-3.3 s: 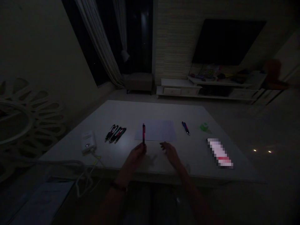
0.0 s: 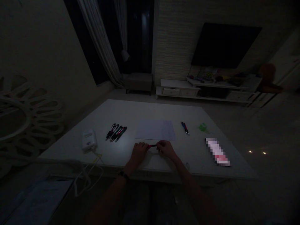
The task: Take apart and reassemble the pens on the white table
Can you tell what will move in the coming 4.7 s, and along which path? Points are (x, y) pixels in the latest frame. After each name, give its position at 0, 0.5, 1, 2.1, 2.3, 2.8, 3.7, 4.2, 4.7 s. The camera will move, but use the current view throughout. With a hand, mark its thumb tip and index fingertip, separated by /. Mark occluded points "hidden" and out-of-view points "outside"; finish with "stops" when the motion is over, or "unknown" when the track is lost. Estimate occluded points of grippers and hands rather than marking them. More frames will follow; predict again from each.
red pen barrel with refill: (149, 146) (149, 146) (148, 145) (148, 145) (149, 145) (149, 145) (150, 147) (156, 147) (153, 144)
black pen grip section: (155, 146) (154, 145) (154, 145) (164, 143) (161, 143) (160, 146) (161, 143) stops
left hand: (149, 147)/(148, 148) (147, 148)/(150, 145) (146, 149)/(149, 147) (146, 148)/(149, 146) (147, 149)/(149, 147) (147, 149)/(149, 148) (148, 151)/(151, 150) (154, 152)/(160, 148) (114, 164)/(117, 157)
right hand: (157, 143)/(157, 147) (156, 144)/(156, 146) (155, 144)/(155, 144) (166, 143)/(167, 141) (163, 142)/(162, 141) (163, 148)/(163, 148) (169, 151)/(168, 151) (176, 152)/(176, 151) (206, 181)/(205, 171)

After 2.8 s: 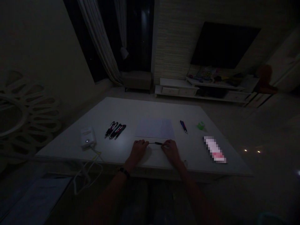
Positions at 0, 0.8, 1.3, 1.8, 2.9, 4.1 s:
red pen barrel with refill: (148, 143) (149, 145) (155, 145) (152, 142) (150, 144) (151, 145)
left hand: (146, 147)/(148, 145) (148, 148)/(150, 148) (153, 149)/(159, 146) (114, 161)/(116, 154) (148, 145)/(149, 144) (152, 147)/(154, 144)
right hand: (162, 146)/(162, 145) (168, 149)/(167, 148) (175, 150)/(175, 149) (204, 177)/(203, 168) (159, 145)/(158, 145) (158, 146)/(156, 143)

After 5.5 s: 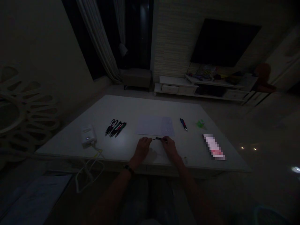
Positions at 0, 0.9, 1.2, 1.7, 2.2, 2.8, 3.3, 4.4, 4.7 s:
right hand: (162, 140)/(161, 140) (161, 140)/(160, 140) (157, 143)/(155, 140) (161, 138)/(161, 137) (164, 140)/(163, 138) (164, 140)/(163, 138) (162, 140)/(161, 139) (158, 139)/(159, 145) (158, 140)/(160, 146)

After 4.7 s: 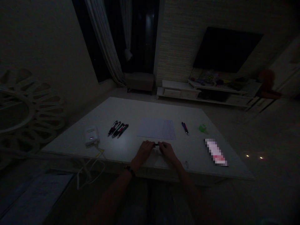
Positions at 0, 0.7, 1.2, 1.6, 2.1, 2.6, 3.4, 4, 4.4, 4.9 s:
red pen barrel with refill: (153, 145) (153, 146) (154, 146) (153, 146) (154, 147) (158, 144) (177, 114) (173, 114) (173, 118) (171, 118)
black pen grip section: (157, 144) (158, 145) (158, 146) (158, 146) (158, 147) (162, 144) (169, 119) (165, 118) (166, 121) (165, 122)
left hand: (154, 147)/(155, 146) (154, 148)/(155, 146) (154, 148)/(156, 147) (154, 149)/(155, 147) (154, 149)/(156, 147) (158, 144)/(161, 138) (145, 135)/(146, 131) stops
right hand: (159, 143)/(160, 149) (160, 143)/(161, 148) (160, 144)/(162, 151) (159, 145)/(160, 151) (160, 145)/(161, 153) (162, 147)/(161, 148) (181, 110)/(177, 117) (169, 112)/(166, 116) (166, 119)/(165, 120) (166, 120)/(165, 123)

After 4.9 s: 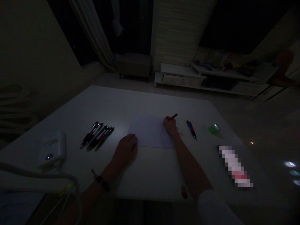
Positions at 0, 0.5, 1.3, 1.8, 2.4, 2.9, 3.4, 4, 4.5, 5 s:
red pen barrel with refill: (173, 117) (175, 116) (195, 128) stops
black pen grip section: (165, 122) (167, 121) (197, 135) stops
red pen with black grip: (102, 137) (102, 137) (102, 137) (102, 137) (105, 136) (105, 136) (105, 134) (139, 146) (151, 151) (152, 153)
dark green pen: (105, 139) (105, 139) (105, 139) (105, 139) (110, 137) (113, 136) (112, 143) stops
left hand: (136, 144)/(139, 138) (136, 144)/(138, 138) (135, 144)/(138, 138) (120, 140)/(120, 135) (98, 142)/(99, 141) (104, 141)/(100, 140) (102, 139)/(102, 137) (146, 150)/(144, 148) (148, 155)/(151, 153) (151, 155)/(153, 154)
right hand: (166, 119)/(164, 122) (168, 118)/(167, 116) (196, 131)/(196, 129) (196, 133)/(195, 130) (200, 132)/(198, 131) (201, 132)/(199, 131) (205, 131)/(203, 130) (152, 149)/(149, 159) (158, 150)/(157, 160) (158, 149)/(157, 161)

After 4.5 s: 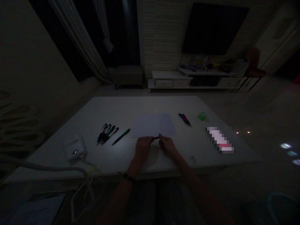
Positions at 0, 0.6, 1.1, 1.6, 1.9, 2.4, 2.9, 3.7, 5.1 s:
red pen with black grip: (154, 138) (155, 140) (159, 139) (158, 138) (158, 141) (158, 141) (157, 141) (153, 148) (153, 138)
left hand: (152, 141)/(154, 140) (154, 141)/(156, 141) (158, 143)/(159, 146) (156, 142)/(157, 141) (159, 141)/(158, 147) (158, 144)/(156, 147) (154, 144)/(154, 144) (151, 149)/(152, 148) (150, 142)/(150, 141)
right hand: (159, 135)/(160, 144) (159, 135)/(160, 144) (159, 136)/(162, 144) (160, 135)/(163, 144) (160, 135)/(162, 143) (160, 136)/(161, 144) (161, 135)/(161, 144) (154, 151)/(155, 155) (160, 134)/(162, 143)

